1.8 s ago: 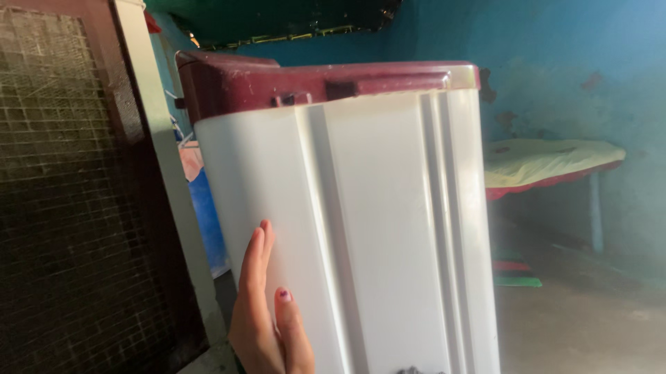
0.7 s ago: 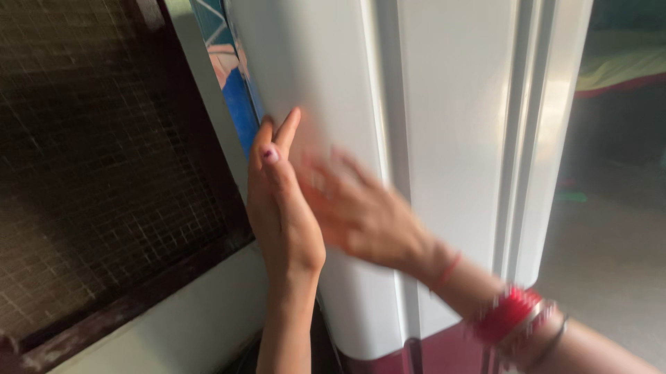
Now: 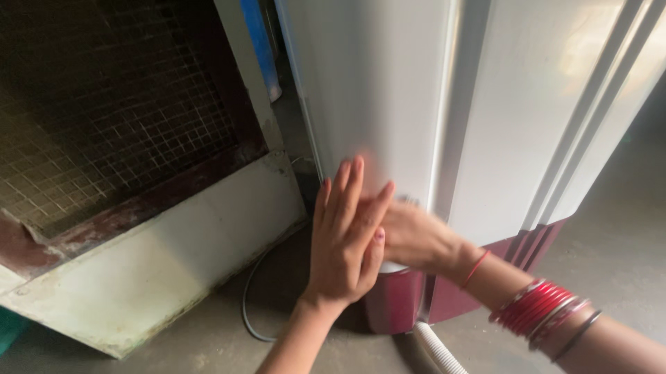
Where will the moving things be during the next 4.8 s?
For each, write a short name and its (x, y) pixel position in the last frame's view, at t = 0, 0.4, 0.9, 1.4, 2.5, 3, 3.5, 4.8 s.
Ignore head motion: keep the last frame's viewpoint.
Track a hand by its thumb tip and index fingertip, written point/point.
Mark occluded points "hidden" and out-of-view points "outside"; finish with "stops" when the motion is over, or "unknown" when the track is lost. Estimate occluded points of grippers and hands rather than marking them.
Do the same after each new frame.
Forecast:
grey patterned cleaning cloth: (406, 204) (404, 221) (411, 290) (423, 272) (498, 280) (546, 260) (551, 259) (555, 268)
left hand: (382, 225)/(393, 178) (362, 262)/(370, 217) (362, 322)/(368, 282) (366, 305)/(366, 263) (476, 292)/(497, 261) (549, 266)/(568, 221) (541, 262)/(574, 225) (533, 276)/(567, 237)
right hand: (365, 237)/(346, 220) (343, 252)/(326, 215) (424, 297)/(396, 287) (388, 298)/(376, 294) (510, 269)/(532, 261) (545, 257)/(548, 257) (565, 254)/(566, 253) (570, 263)/(563, 260)

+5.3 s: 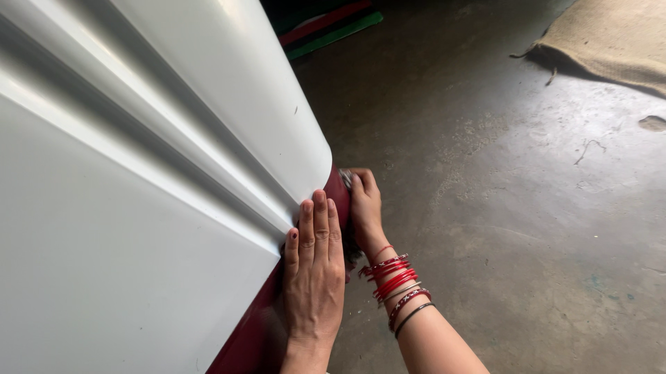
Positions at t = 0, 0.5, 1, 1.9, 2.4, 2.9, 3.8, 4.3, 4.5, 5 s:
grey patterned cleaning cloth: (348, 185) (337, 174) (357, 209) (352, 198) (363, 221) (346, 245) (339, 231) (347, 243) (353, 269) (326, 232)
left hand: (329, 249)/(328, 204) (320, 246)/(322, 207) (328, 249)/(323, 207) (332, 256)/(328, 213) (333, 258)/(328, 216) (336, 264)/(328, 224) (317, 265)/(312, 221) (313, 261)/(307, 221) stops
right hand: (356, 175)/(347, 175) (346, 180)/(339, 165) (361, 201)/(356, 196) (354, 204)/(352, 190) (366, 214)/(364, 208) (337, 245)/(346, 236) (327, 227)/(337, 217) (339, 244)/(344, 238) (350, 259)/(356, 255) (308, 233)/(314, 224)

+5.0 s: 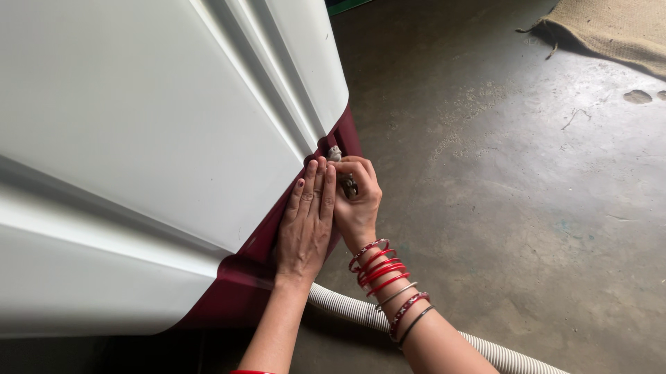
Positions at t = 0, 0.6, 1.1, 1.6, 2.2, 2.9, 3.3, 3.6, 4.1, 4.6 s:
grey patterned cleaning cloth: (343, 175) (343, 171) (364, 211) (352, 153) (356, 164) (364, 109) (368, 102) (357, 139) (356, 136) (360, 154)
right hand: (327, 173)/(333, 166) (331, 173)/(339, 168) (365, 199)/(371, 196) (343, 156)/(346, 147) (346, 160)/(352, 155) (358, 102)/(360, 96) (365, 95)/(364, 82) (353, 134)/(356, 122) (353, 137)/(355, 127) (353, 155)/(356, 143)

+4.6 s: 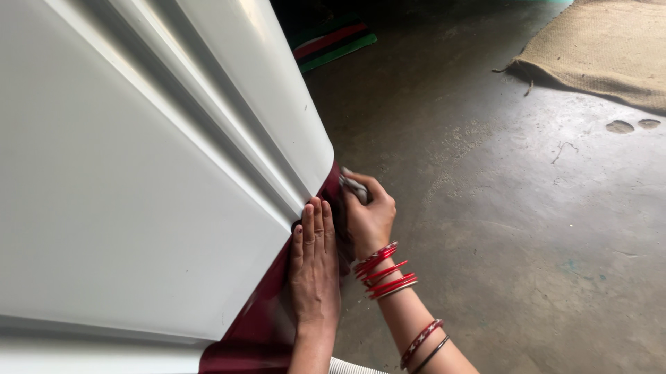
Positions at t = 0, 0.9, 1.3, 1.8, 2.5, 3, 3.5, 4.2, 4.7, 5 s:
grey patterned cleaning cloth: (354, 191) (351, 152) (369, 214) (345, 161) (352, 212) (365, 211) (350, 165) (355, 240) (345, 206) (364, 228)
left hand: (322, 247)/(322, 202) (333, 240)/(328, 198) (325, 236)/(330, 199) (340, 238)/(331, 200) (333, 233)/(329, 200) (334, 236)/(333, 202) (336, 241)/(331, 206) (326, 243)/(326, 206) (332, 253)/(327, 212) (325, 259)/(326, 216)
right hand: (348, 193)/(350, 181) (346, 148)/(346, 136) (368, 209)/(368, 204) (345, 159)/(346, 150) (350, 214)/(354, 206) (355, 179)/(358, 176) (348, 164)/(349, 159) (351, 230)/(363, 225) (340, 207)/(346, 198) (364, 225)/(369, 221)

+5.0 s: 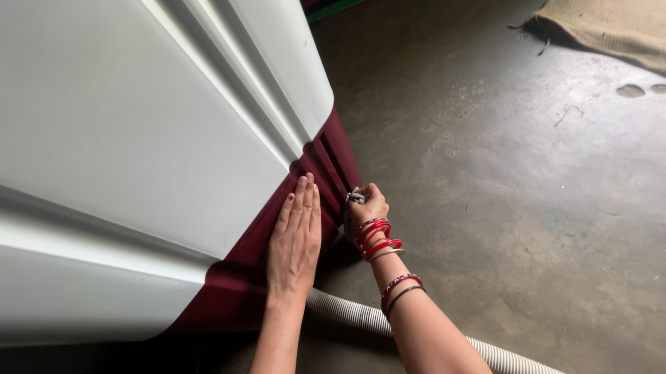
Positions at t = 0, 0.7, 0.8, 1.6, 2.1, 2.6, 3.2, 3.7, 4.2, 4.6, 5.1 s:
grey patterned cleaning cloth: (353, 201) (352, 204) (352, 209) (354, 210) (337, 184) (325, 162) (338, 203) (341, 202) (316, 163) (340, 207) (318, 177)
left hand: (310, 227)/(311, 186) (308, 228)/(308, 189) (307, 228)/(307, 188) (309, 225)/(308, 189) (309, 224)/(307, 188) (312, 224)/(307, 188) (312, 225)/(307, 189) (312, 223)/(311, 210) (313, 227)/(306, 201) (308, 225)/(310, 216) (308, 226)/(309, 207)
right hand: (353, 197)/(358, 194) (350, 202)/(352, 193) (351, 205)/(354, 197) (352, 209)/(356, 196) (332, 187)/(339, 167) (325, 172)/(337, 150) (331, 201)/(344, 194) (338, 205)/(340, 194) (302, 170)/(312, 158) (335, 203)/(340, 191) (310, 181)/(314, 166)

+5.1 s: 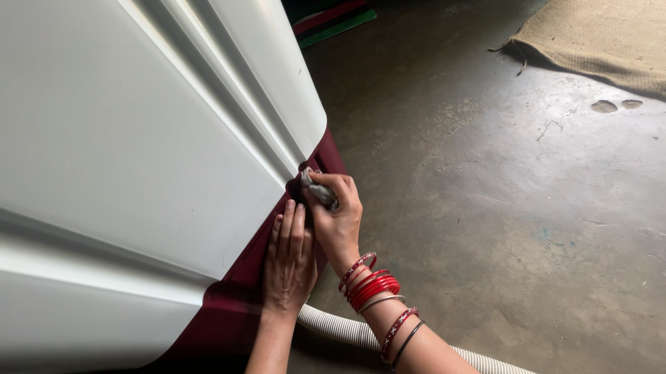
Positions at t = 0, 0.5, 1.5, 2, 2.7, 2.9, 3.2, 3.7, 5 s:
grey patterned cleaning cloth: (318, 191) (333, 232) (304, 197) (335, 242) (323, 246) (322, 252) (296, 225) (326, 247) (284, 184)
left hand: (309, 238)/(309, 220) (307, 238)/(310, 230) (308, 238)/(302, 224) (296, 238)/(299, 220) (289, 238)/(291, 226) (290, 239)/(291, 229) (293, 239)/(289, 230) (289, 240)/(288, 230) (253, 250)/(251, 227)
right hand: (310, 195)/(314, 181) (323, 231)/(334, 225) (305, 209)/(308, 195) (335, 239)/(341, 230) (321, 238)/(332, 231) (319, 245)/(332, 239) (281, 240)/(296, 227) (319, 243)/(332, 237) (274, 182)/(282, 168)

